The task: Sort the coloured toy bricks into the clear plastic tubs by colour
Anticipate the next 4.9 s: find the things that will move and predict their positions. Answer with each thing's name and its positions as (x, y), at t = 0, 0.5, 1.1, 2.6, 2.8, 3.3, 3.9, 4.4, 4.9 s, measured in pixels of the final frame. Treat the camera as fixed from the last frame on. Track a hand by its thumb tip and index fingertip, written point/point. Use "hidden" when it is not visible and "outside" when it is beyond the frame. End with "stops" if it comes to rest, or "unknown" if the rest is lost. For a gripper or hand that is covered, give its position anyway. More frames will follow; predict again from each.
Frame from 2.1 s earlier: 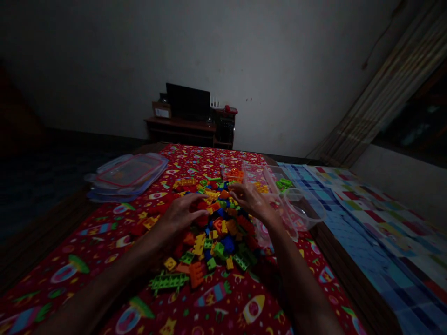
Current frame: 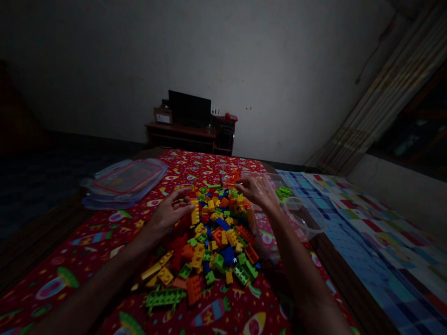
red brick: hidden hidden (183, 216) (260, 212) (261, 215) (266, 224) hidden hidden hidden
red brick: hidden hidden hidden hidden hidden hidden (264, 200) (268, 222) (268, 222)
left hand: (198, 205)/(193, 191) (196, 208)/(198, 200) (180, 206)/(184, 201) (169, 216)/(173, 203) (179, 211)/(181, 195) (208, 218)/(206, 195) (183, 215)/(183, 215) (186, 226)/(186, 224) (196, 214)/(197, 213)

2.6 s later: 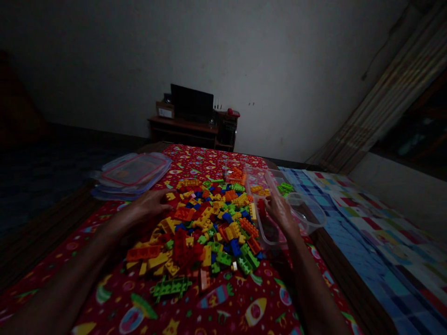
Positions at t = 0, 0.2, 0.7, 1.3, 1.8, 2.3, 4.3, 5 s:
red brick: (262, 206) (263, 208) (268, 216) hidden hidden hidden hidden hidden
red brick: hidden hidden hidden (266, 195) (270, 215) stops
left hand: (174, 207)/(178, 195) (184, 203)/(185, 188) (213, 209)/(210, 188) (188, 206)/(187, 207) (190, 217)/(190, 216) (201, 205)/(201, 205) (183, 229)/(190, 216) (201, 214)/(204, 211)
right hand: (265, 199)/(264, 203) (259, 195)/(256, 198) (216, 224)/(207, 207) (269, 201)/(271, 203) (268, 198)/(271, 204) (228, 214)/(226, 205) (271, 199)/(273, 199) (240, 215)/(232, 205)

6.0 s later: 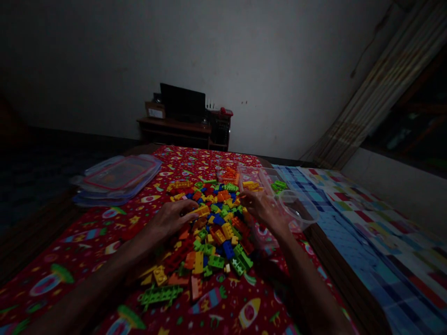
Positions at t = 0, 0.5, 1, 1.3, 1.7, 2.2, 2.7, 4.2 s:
small orange brick: hidden (237, 204) (232, 168) (228, 172) hidden hidden hidden hidden
left hand: (197, 213)/(198, 210) (197, 213)/(198, 210) (196, 213)/(199, 212) (195, 213)/(199, 213) (191, 207)/(193, 206) (190, 183)/(189, 180) (208, 190)/(213, 189) (227, 186)/(224, 173)
right hand: (245, 202)/(240, 201) (235, 222)/(233, 214) (231, 164)/(235, 170) (229, 164)/(231, 170) (226, 195)/(218, 194) (227, 193)/(220, 188) (228, 198)/(219, 189) (231, 190)/(224, 184)

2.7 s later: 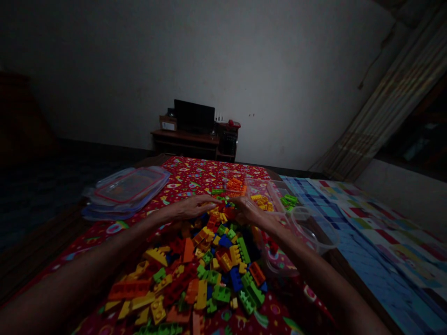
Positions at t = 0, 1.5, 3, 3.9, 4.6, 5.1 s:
long green brick: (159, 331) (159, 331) (159, 331) hidden (250, 194) (289, 199)
left hand: (215, 205)/(220, 204) (236, 202)/(232, 186) (211, 236)/(221, 224) unknown
right hand: (237, 213)/(227, 204) (240, 207)/(233, 200) (244, 245)/(242, 240) (223, 211)/(219, 208) (256, 199)/(253, 191) (290, 190)/(292, 196)

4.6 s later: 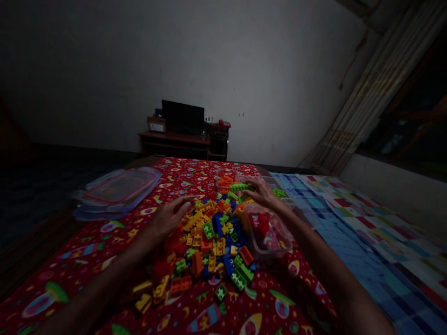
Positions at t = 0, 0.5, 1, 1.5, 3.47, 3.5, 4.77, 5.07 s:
long green brick: (239, 188) (275, 192) hidden hidden hidden hidden hidden hidden
left hand: (193, 203)/(196, 198) (180, 200)/(184, 198) (178, 204)/(180, 199) (192, 225)/(194, 213) (183, 236)/(188, 226) (184, 235)/(189, 224) (178, 257)/(190, 243) (182, 231)/(189, 222)
right hand: (244, 192)/(241, 186) (277, 184)/(279, 189) (249, 188)/(245, 191) (209, 220)/(202, 213) (210, 232)/(202, 223) (210, 229)/(203, 220) (227, 177)/(228, 177) (217, 184)/(214, 183)

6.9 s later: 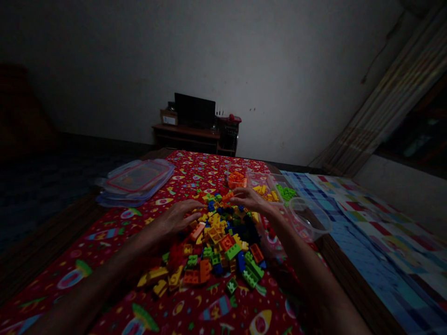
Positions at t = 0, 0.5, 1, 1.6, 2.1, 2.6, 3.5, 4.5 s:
orange brick: (228, 197) (239, 186) (237, 179) hidden hidden hidden hidden hidden
long orange brick: (198, 231) (198, 231) (199, 220) (200, 215) (204, 206) (224, 191) (236, 178) hidden
left hand: (203, 213)/(207, 209) (200, 240)/(208, 226) (198, 227)/(205, 213) (203, 219)/(203, 210) (204, 213)/(204, 196) (205, 208)/(207, 200) (193, 201)/(196, 199) (194, 210)/(193, 199)
right hand: (229, 200)/(229, 199) (236, 187)/(240, 188) (239, 173)/(239, 168) (231, 206)/(229, 207) (217, 206)/(218, 208) (230, 190)/(223, 189) (251, 203)/(245, 203) (219, 213)/(215, 207)

